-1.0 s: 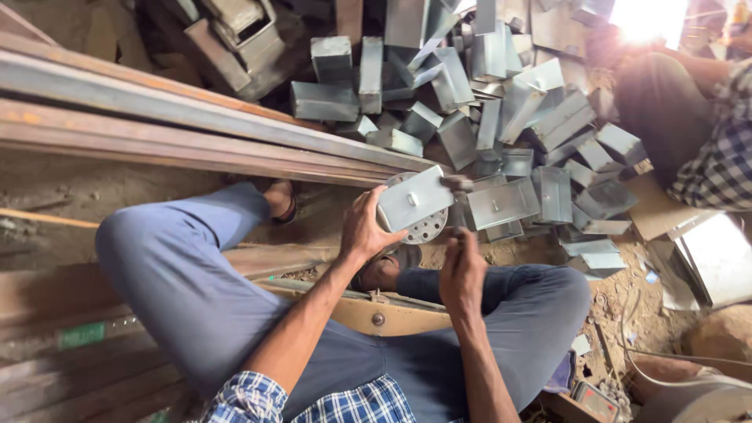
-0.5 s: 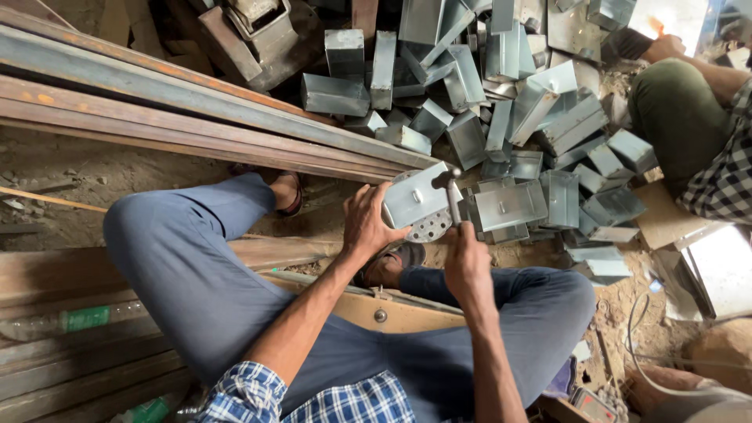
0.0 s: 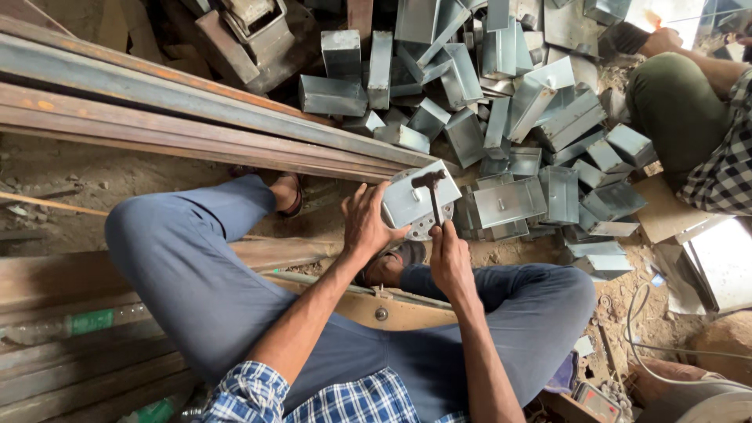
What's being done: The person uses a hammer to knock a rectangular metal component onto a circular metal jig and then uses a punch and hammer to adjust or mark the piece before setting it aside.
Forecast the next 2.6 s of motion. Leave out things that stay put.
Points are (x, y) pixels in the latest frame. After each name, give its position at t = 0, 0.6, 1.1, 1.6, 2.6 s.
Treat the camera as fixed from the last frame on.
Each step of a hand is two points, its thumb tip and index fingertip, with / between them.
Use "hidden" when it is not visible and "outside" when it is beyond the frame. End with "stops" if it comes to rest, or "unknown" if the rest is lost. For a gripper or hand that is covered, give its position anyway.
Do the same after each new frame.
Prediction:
rectangular sheet metal box with small loop: (418, 195) (423, 209) (433, 205) (436, 209) (425, 196)
hammer: (436, 209) (459, 213) (455, 207) (474, 206) (499, 211)
left hand: (407, 232)/(385, 184) (397, 212)/(391, 184) (401, 220)/(414, 193) (408, 235)/(402, 197) (411, 234)/(392, 183)
right hand: (434, 236)/(442, 224) (424, 240)/(445, 234) (427, 241)/(451, 226) (451, 226)/(467, 222) (485, 233)/(505, 203)

